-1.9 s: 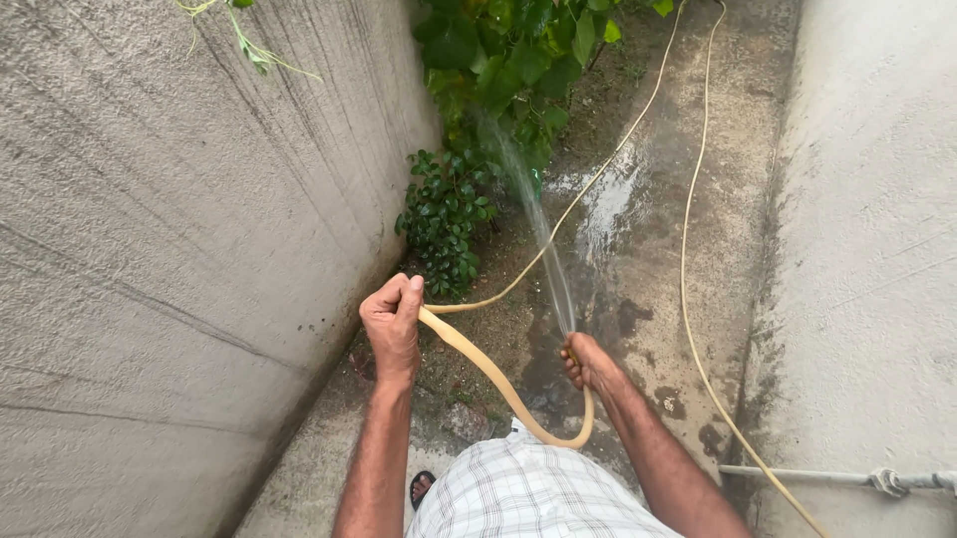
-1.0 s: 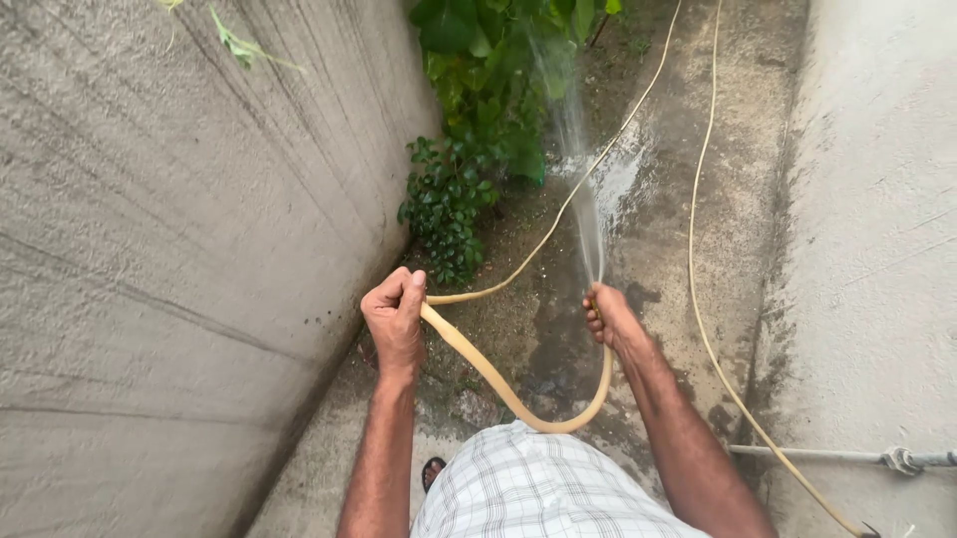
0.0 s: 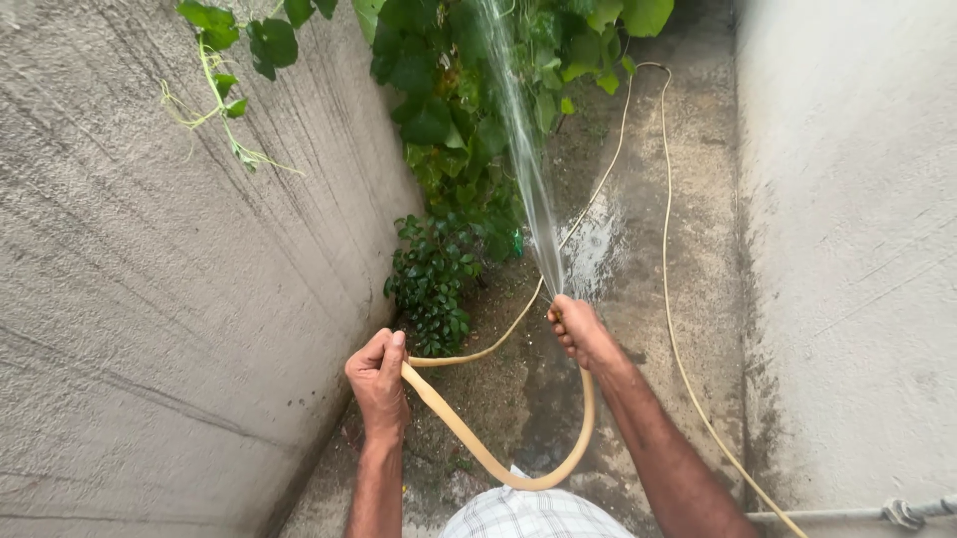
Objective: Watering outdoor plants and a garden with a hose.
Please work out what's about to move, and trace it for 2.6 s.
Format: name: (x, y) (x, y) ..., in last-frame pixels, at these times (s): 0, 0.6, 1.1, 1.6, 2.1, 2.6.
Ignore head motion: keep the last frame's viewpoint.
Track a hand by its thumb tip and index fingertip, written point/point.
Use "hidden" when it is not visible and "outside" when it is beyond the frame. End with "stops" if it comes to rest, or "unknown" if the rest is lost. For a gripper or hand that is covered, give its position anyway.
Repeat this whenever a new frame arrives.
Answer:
yellow garden hose: (526, 484) (530, 453) (536, 433) (573, 393) (636, 352) (664, 249)
left hand: (401, 334)/(397, 364) (405, 327)/(401, 356) (413, 317)/(410, 345) (441, 305)/(436, 328) (503, 279)/(496, 305) (555, 202)/(542, 223)
right hand: (557, 309)/(555, 320) (614, 265)/(610, 277) (648, 235)/(643, 248) (716, 183)/(706, 198) (792, 139)/(783, 151) (857, 30)/(846, 44)

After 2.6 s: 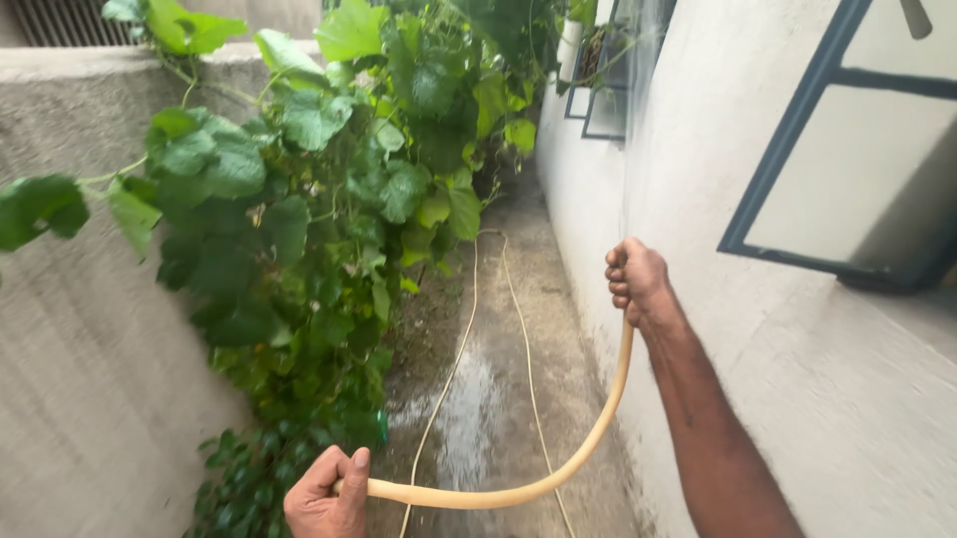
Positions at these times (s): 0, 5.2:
yellow garden hose: (505, 498) (577, 368)
right hand: (618, 250)/(614, 261) (584, 305)/(577, 314)

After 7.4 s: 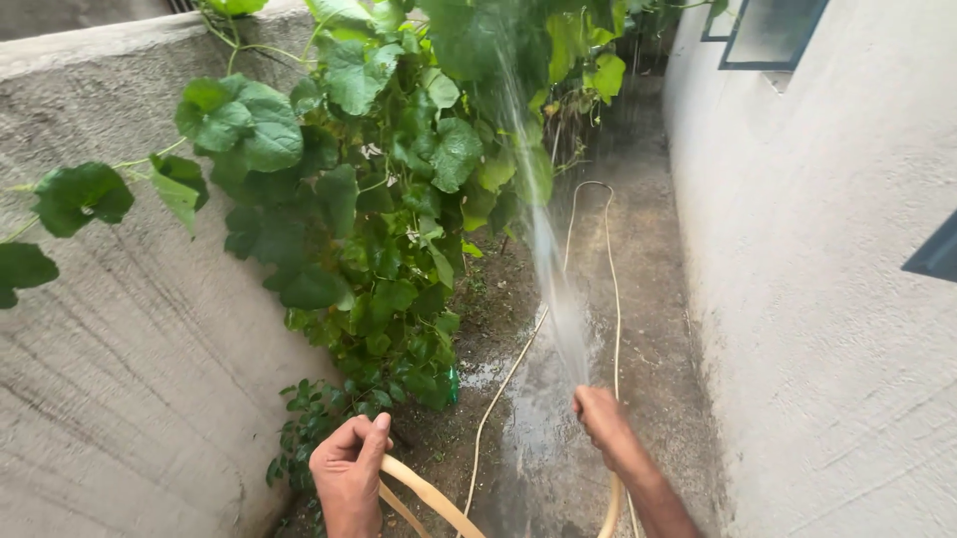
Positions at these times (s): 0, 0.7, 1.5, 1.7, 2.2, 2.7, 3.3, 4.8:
yellow garden hose: (610, 517) (573, 522) outside outside outside outside outside outside
left hand: (385, 420)/(384, 446) (358, 425)/(361, 451) (345, 428)/(347, 458) (338, 432)/(339, 461) (310, 442)/(314, 469) (274, 470)/(279, 499) (239, 494)/(250, 521) outside
right hand: (580, 394)/(578, 411) (535, 393)/(535, 406) (496, 389)/(498, 402) (481, 395)/(486, 407) (464, 399)/(464, 413) (452, 374)/(456, 391) (453, 391)/(459, 407) (480, 513)/(500, 516)

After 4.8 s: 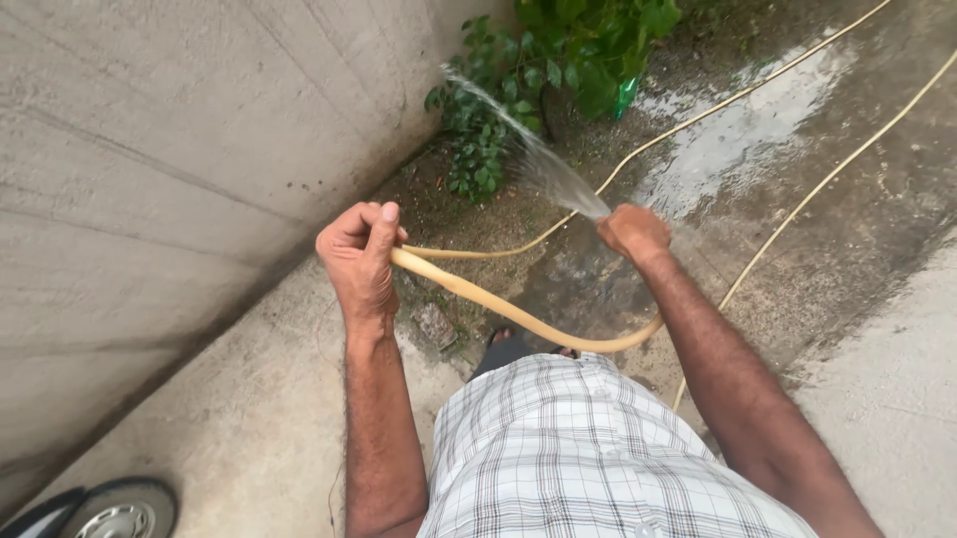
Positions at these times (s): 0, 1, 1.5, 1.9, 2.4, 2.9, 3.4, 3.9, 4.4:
yellow garden hose: (565, 339) (469, 377) (456, 370) (471, 379) (491, 403) (509, 420) (522, 429) (537, 417) (541, 435)
left hand: (392, 207)/(395, 233) (257, 275)/(278, 295) (210, 292)/(242, 310) (228, 310)/(260, 328) (259, 348)/(288, 364) (280, 382)/(308, 395) (296, 391)/(322, 403) (322, 381)/(344, 398) (340, 387)/(359, 403)
right hand: (600, 219)/(616, 232) (532, 250)/(555, 258) (505, 238)/(530, 244) (527, 249)/(544, 263) (531, 269)/(550, 274) (558, 286)/(574, 300) (566, 295)/(585, 308) (599, 295)/(615, 307) (587, 309)/(604, 313)

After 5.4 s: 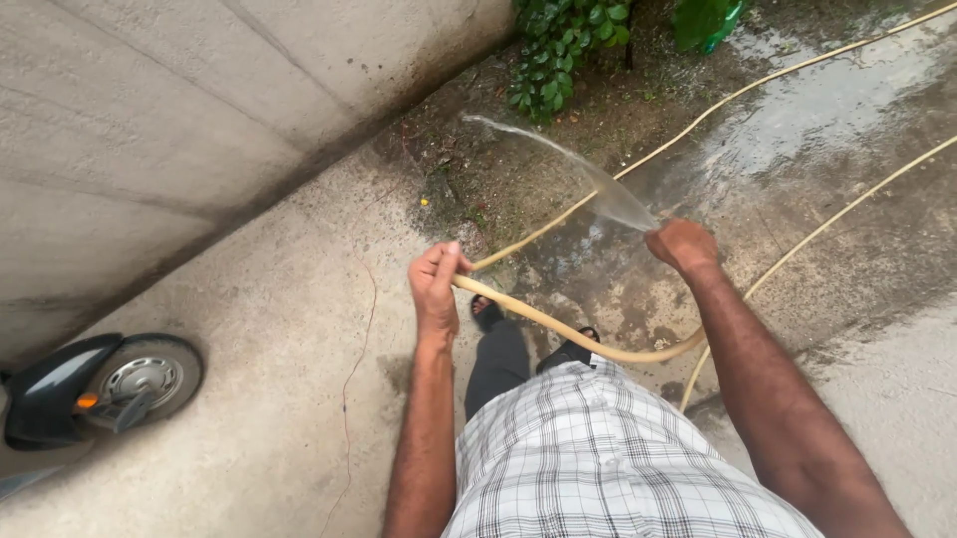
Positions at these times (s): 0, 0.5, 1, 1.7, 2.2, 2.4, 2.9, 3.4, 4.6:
yellow garden hose: (606, 351) (555, 333) (544, 294) (510, 224) (450, 170) (443, 174) (447, 177) (455, 172) (451, 161)
left hand: (453, 247)/(466, 266) (449, 210)/(448, 220) (472, 208)/(462, 213) (518, 204)/(520, 203) (488, 163)/(491, 161) (472, 169)/(473, 166) (460, 181)/(466, 185) (447, 189)/(452, 194) (443, 181)/(448, 184)
right hand: (649, 232)/(663, 244) (611, 227)/(632, 239) (573, 190)/(584, 207) (549, 151)/(545, 164) (507, 158)/(503, 163) (490, 154)/(485, 159) (480, 149)/(481, 158) (478, 156)/(483, 155) (473, 118)/(468, 121)

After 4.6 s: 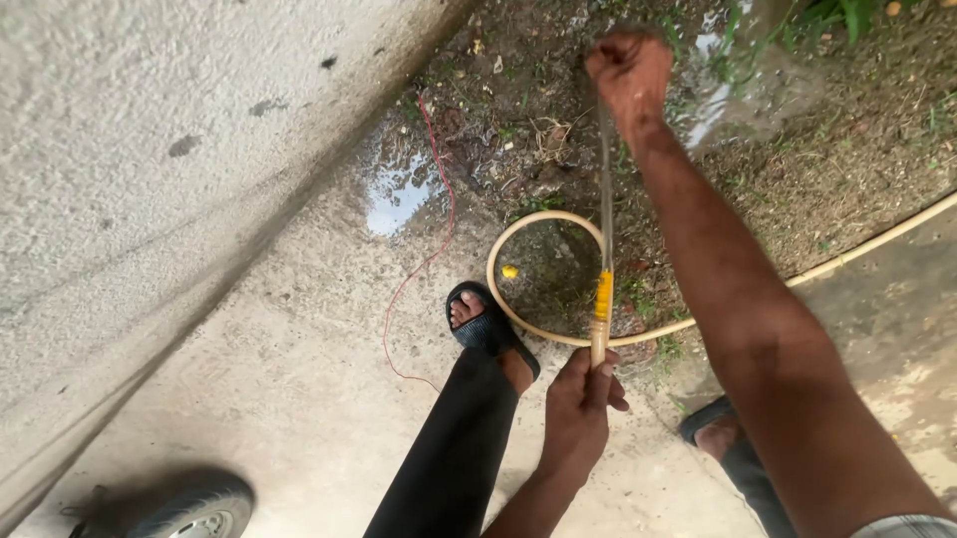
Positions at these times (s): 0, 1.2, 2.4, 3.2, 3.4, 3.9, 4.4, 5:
yellow garden hose: (604, 269) (584, 273) (594, 274) (595, 279) (586, 280) (596, 259) (629, 290) outside
left hand: (607, 365)/(618, 362) (593, 349)/(604, 345) (609, 347)/(618, 347) (606, 360)/(616, 359) (614, 362)/(624, 363) (601, 352)/(609, 347) (659, 346)/(670, 342) outside
right hand: (611, 45)/(597, 58) (601, 14)/(590, 22) (576, 50)/(596, 39) (596, 48)/(606, 23) (588, 47)/(594, 14) (631, 57)/outside (662, 136)/(651, 129) outside

